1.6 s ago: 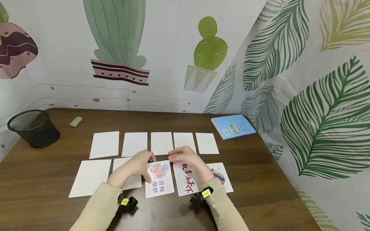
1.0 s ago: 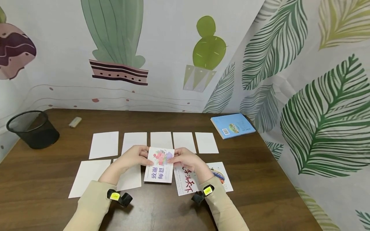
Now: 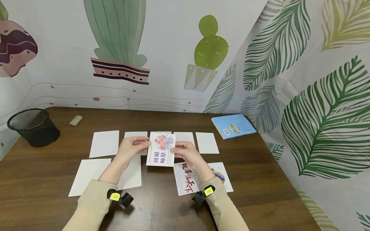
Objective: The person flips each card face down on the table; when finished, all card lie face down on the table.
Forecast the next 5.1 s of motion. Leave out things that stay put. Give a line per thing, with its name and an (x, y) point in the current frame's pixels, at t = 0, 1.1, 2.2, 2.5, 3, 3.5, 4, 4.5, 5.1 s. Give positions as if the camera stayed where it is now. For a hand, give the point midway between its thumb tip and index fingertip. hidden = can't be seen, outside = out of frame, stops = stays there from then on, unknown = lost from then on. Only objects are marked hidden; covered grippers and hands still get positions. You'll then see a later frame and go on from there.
card with flowers and purple text: (161, 150) (160, 144) (161, 150) (161, 155) (160, 164) (159, 169) stops
left hand: (150, 141) (164, 142) (152, 146) (151, 151) (150, 157) (149, 159) (149, 160) (148, 160) (169, 158)
right hand: (170, 148) (164, 146) (174, 143) (174, 144) (172, 152) (171, 157) (171, 157) (173, 156) (190, 152)

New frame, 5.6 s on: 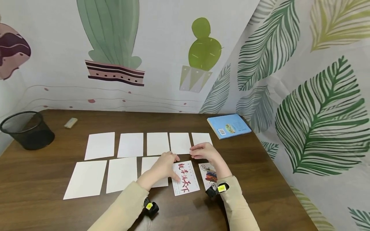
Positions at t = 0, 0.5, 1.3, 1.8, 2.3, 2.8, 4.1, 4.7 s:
card with red calligraphy: (184, 178) (185, 178) (185, 165) (188, 155) (186, 151) (186, 148) (180, 144) (186, 144)
left hand: (181, 172) (181, 175) (182, 159) (181, 154) (178, 151) (175, 145) (186, 145) (181, 146)
right hand: (191, 151) (192, 154) (192, 158) (195, 150) (195, 147) (194, 146) (185, 142) (190, 139)

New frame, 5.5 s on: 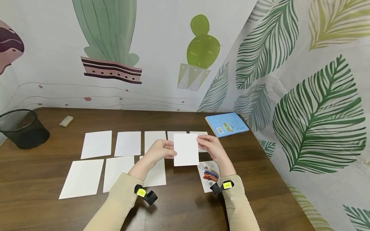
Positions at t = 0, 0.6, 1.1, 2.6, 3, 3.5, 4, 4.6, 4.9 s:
card with red calligraphy: (186, 150) (184, 160) (182, 168) stops
card with red and blue picture: (211, 176) (211, 176) (211, 176) (211, 176) (211, 176) (211, 176) (211, 176) (211, 170) (211, 166)
left hand: (176, 150) (173, 150) (171, 158) (169, 158) (181, 156) (205, 166) (207, 172) (207, 167) (207, 163)
right hand: (198, 139) (195, 149) (193, 157) (192, 159) (198, 155) (206, 152) (210, 152) (217, 153) (216, 158)

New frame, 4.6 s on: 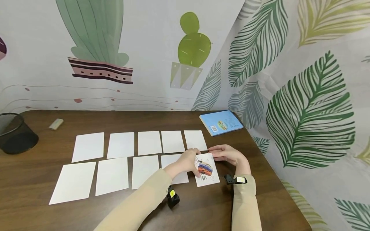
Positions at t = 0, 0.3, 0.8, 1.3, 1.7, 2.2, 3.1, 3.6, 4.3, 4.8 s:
card with red and blue picture: (205, 169) (206, 165) (204, 160) (202, 150) (200, 148) (198, 145) (202, 144) (204, 144) (204, 151) (203, 159)
left hand: (202, 166) (201, 162) (201, 155) (199, 144) (205, 147) (206, 147) (204, 143) (198, 144) (196, 152) (192, 154)
right hand: (211, 152) (211, 157) (212, 155) (211, 147) (208, 143) (205, 141) (204, 138) (213, 138) (215, 144) (212, 151)

